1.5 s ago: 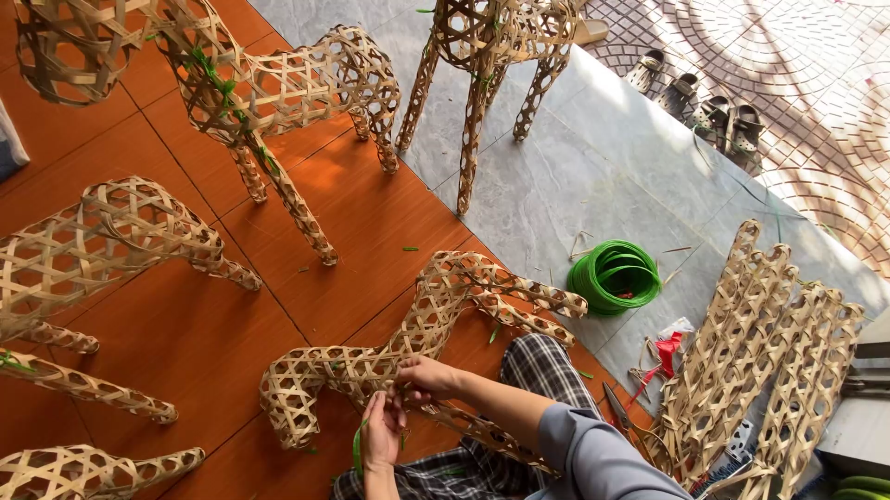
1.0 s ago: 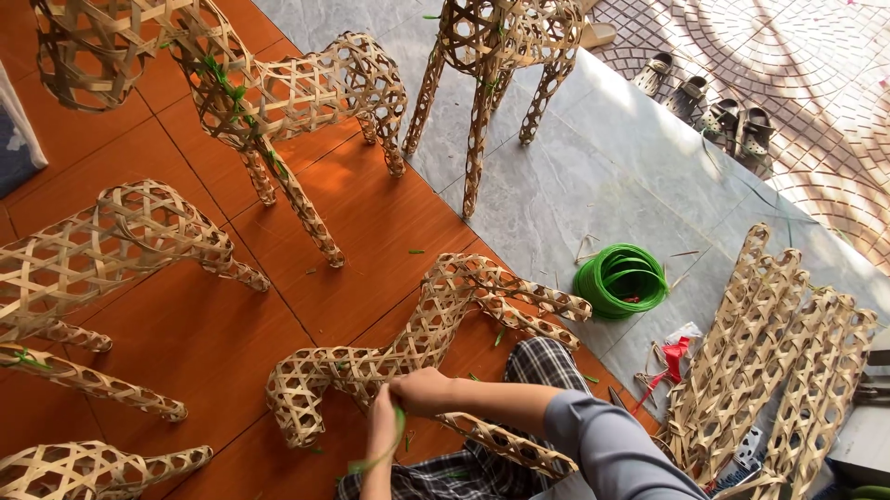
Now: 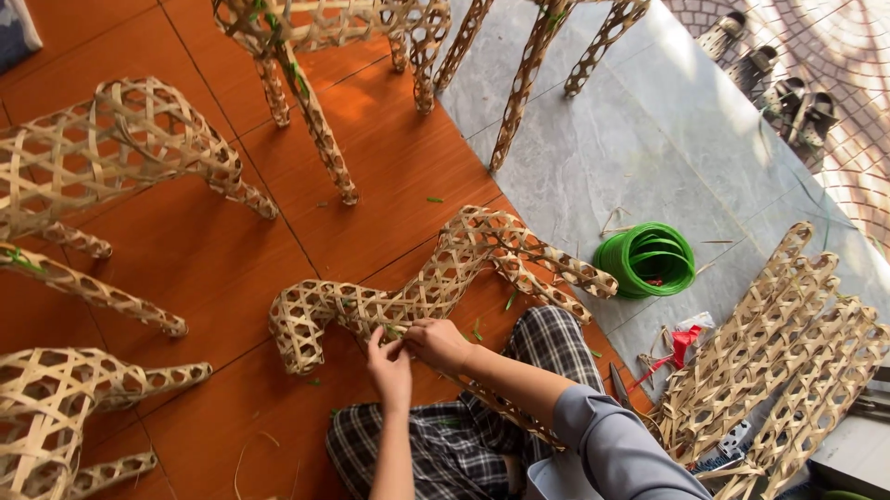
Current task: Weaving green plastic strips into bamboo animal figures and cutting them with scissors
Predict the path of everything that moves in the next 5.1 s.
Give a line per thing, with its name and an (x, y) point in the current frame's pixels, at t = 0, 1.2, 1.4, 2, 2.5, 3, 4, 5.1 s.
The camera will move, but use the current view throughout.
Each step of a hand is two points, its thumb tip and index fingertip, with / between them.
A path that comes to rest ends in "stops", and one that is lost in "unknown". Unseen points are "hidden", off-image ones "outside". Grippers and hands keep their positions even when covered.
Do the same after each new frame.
woven bamboo horse figure: (417, 299) (420, 301) (422, 302) (413, 312) stops
green plastic strip: (392, 333) (403, 341) (401, 349) (370, 386) (365, 421) (370, 427) (453, 435) (412, 411)
orange-handled scissors: (626, 399) (626, 399) (626, 399) (631, 409) (629, 412) (433, 378) hidden hidden
left hand: (407, 348)/(383, 328) (404, 359)/(391, 328) (407, 367)/(399, 340) (400, 402)/(400, 395) (378, 421)/(382, 412) (380, 427)/(385, 412) (444, 409)/(437, 429) (431, 415)/(448, 431)
right hand: (404, 345)/(410, 345) (407, 343)/(401, 333) (409, 340)/(404, 325) (637, 431)/(636, 403) (611, 419)/(619, 399) (464, 381)/(449, 352) (630, 449)/(633, 464) (492, 345)/(479, 325)

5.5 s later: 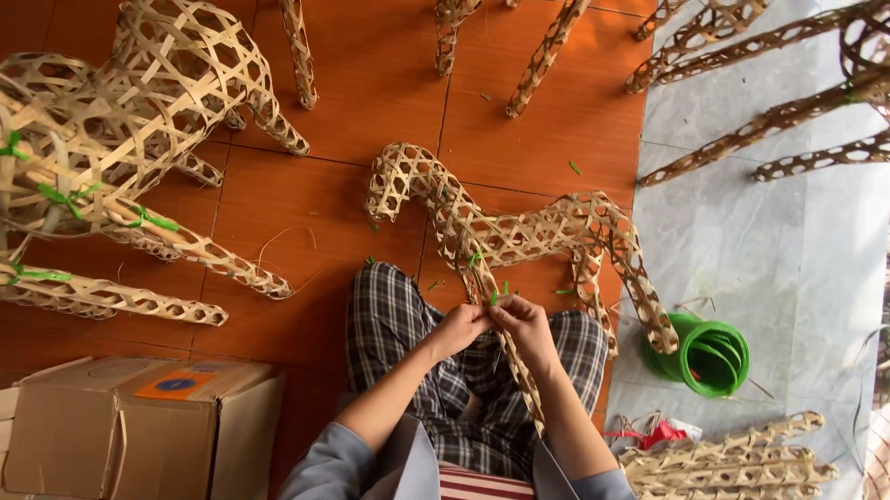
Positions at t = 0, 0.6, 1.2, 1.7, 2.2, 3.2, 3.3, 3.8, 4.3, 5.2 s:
woven bamboo horse figure: (508, 236) (513, 234) (581, 186) (593, 267) (580, 283) (560, 285) (562, 303) (546, 259) (558, 312) (558, 285)
green plastic strip: (496, 294) (559, 297) (576, 304) (592, 268) (590, 273) (552, 332) (556, 320) (533, 305) (540, 319) hidden
left hand: (502, 316)/(501, 332) (436, 190)/(425, 189) (513, 189)/(511, 172) (540, 257)/(524, 223) (574, 297)/(578, 245) (575, 276)/(541, 228) (573, 286)/(542, 215) (528, 262)/(520, 224) (601, 333)/(548, 284) (536, 299)/(554, 260)
right hand: (489, 308)/(488, 307) (566, 308)/(562, 310) (543, 295)/(562, 255) (567, 267)/(583, 240) (562, 265)/(555, 278) (587, 340)/(570, 316) (578, 335)/(569, 334) (539, 328)/(543, 301) (555, 326)/(552, 328) (548, 290)/(523, 287)

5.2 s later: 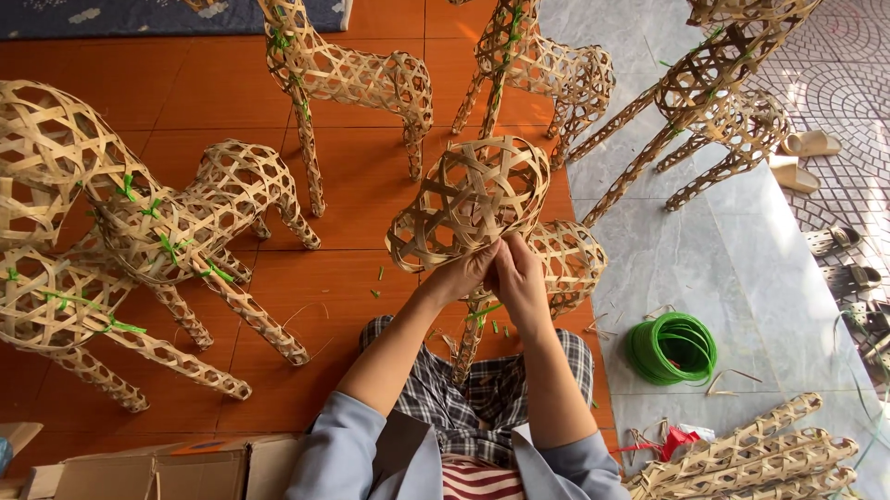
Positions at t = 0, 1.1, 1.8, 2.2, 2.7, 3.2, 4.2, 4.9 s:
woven bamboo horse figure: (508, 250) (496, 251) (479, 245) (469, 235) (485, 251) (487, 243) (490, 251) (480, 254)
green plastic strip: hidden (499, 247) (484, 251) (473, 255) (468, 247) (484, 262) hidden (483, 249)
left hand: (494, 259)/(504, 240) (459, 260)/(452, 241) (497, 281)/(504, 271) (477, 261)/(481, 253) (469, 261)/(469, 259) (480, 261)/(487, 250) (484, 266)/(495, 268) (467, 271)/(471, 262)
right hand: (497, 243)/(483, 252) (486, 254)/(496, 258) (494, 250)/(496, 243) (462, 282)/(460, 278) (481, 250)/(476, 253) (489, 250)/(476, 244) (512, 247)/(514, 251) (487, 284)/(488, 292)

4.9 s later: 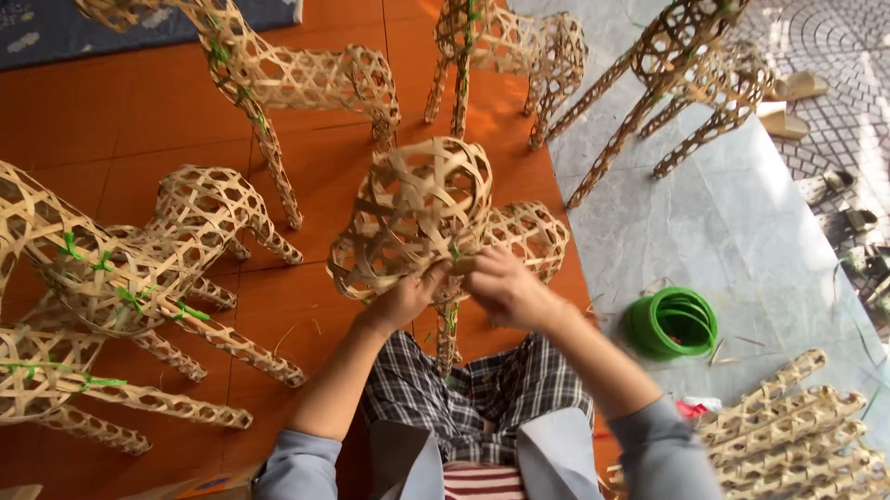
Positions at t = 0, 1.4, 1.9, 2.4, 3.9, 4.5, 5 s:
woven bamboo horse figure: (466, 243) (474, 238) (466, 227) (470, 231) (468, 223) stops
green plastic strip: (456, 254) hidden (461, 236) (403, 221) stops
bundle of woven bamboo tubes: (779, 437) (779, 437) (779, 437) (779, 437) (877, 495) outside outside
left hand: (446, 272)/(450, 262) (454, 248)/(452, 243) (448, 257)/(452, 246) (450, 324)/(445, 319) (420, 355)/(408, 335) (426, 361)/(421, 350) (421, 362)/(415, 354)
right hand: (466, 289)/(467, 297) (451, 243)/(441, 246) (472, 233)/(469, 230) (519, 306)/(519, 282) outside outside (717, 498)/(720, 483)

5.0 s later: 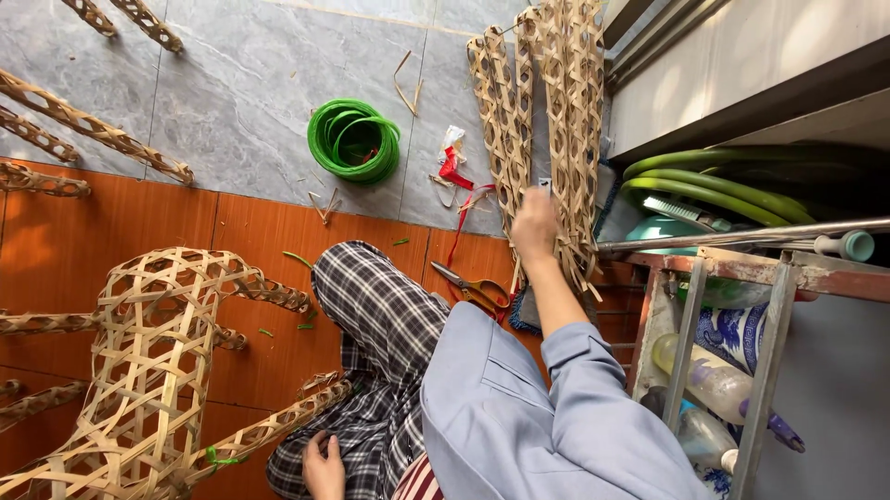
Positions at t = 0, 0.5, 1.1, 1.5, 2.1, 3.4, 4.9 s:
long red ribbon: (463, 215) (463, 215) (463, 215) (463, 215) (463, 215) (425, 195) (390, 288)
bundle of woven bamboo tubes: (556, 125) (556, 125) (591, 96) (574, 103) (574, 128) stops
left hand: (331, 434)/(324, 432) (335, 432)/(329, 430) (328, 431)/(324, 432) (329, 427)/(325, 426) (332, 432)/(329, 428) (340, 429)/(336, 425) (344, 366)/(367, 369)
right hand: (529, 210)/(519, 198) (503, 222)/(538, 183) (567, 186)/(590, 153) (581, 205)/(598, 155) (543, 194)/(540, 179) (441, 203)/(445, 214) (432, 306)/(423, 290)

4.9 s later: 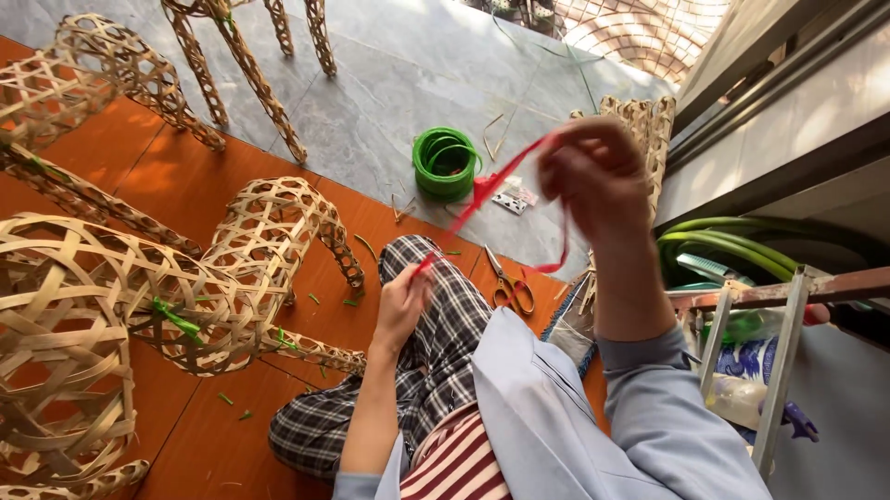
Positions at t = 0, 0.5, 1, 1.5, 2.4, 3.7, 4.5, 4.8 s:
long red ribbon: (521, 156) (373, 255) (767, 230) outside (857, 465) (857, 465) hidden hidden
single woven bamboo tube: (587, 164) (587, 164) (587, 164) (587, 164) (589, 182) (540, 182) outside outside
left hand: (425, 271)/(437, 286) (422, 299)/(428, 310) (420, 301)/(418, 311) (415, 259)/(401, 242) (389, 368)/(376, 351) (382, 361)/(387, 356) (374, 366)/(342, 342) (348, 376)/(314, 357)
right hand: (557, 154)/(559, 134) (414, 298)/(409, 289) (708, 176)/(674, 174) (804, 298)/(798, 309) (618, 248)/(624, 253) (539, 260)/(538, 259) (356, 339)/(350, 335) (323, 332)/(324, 329)

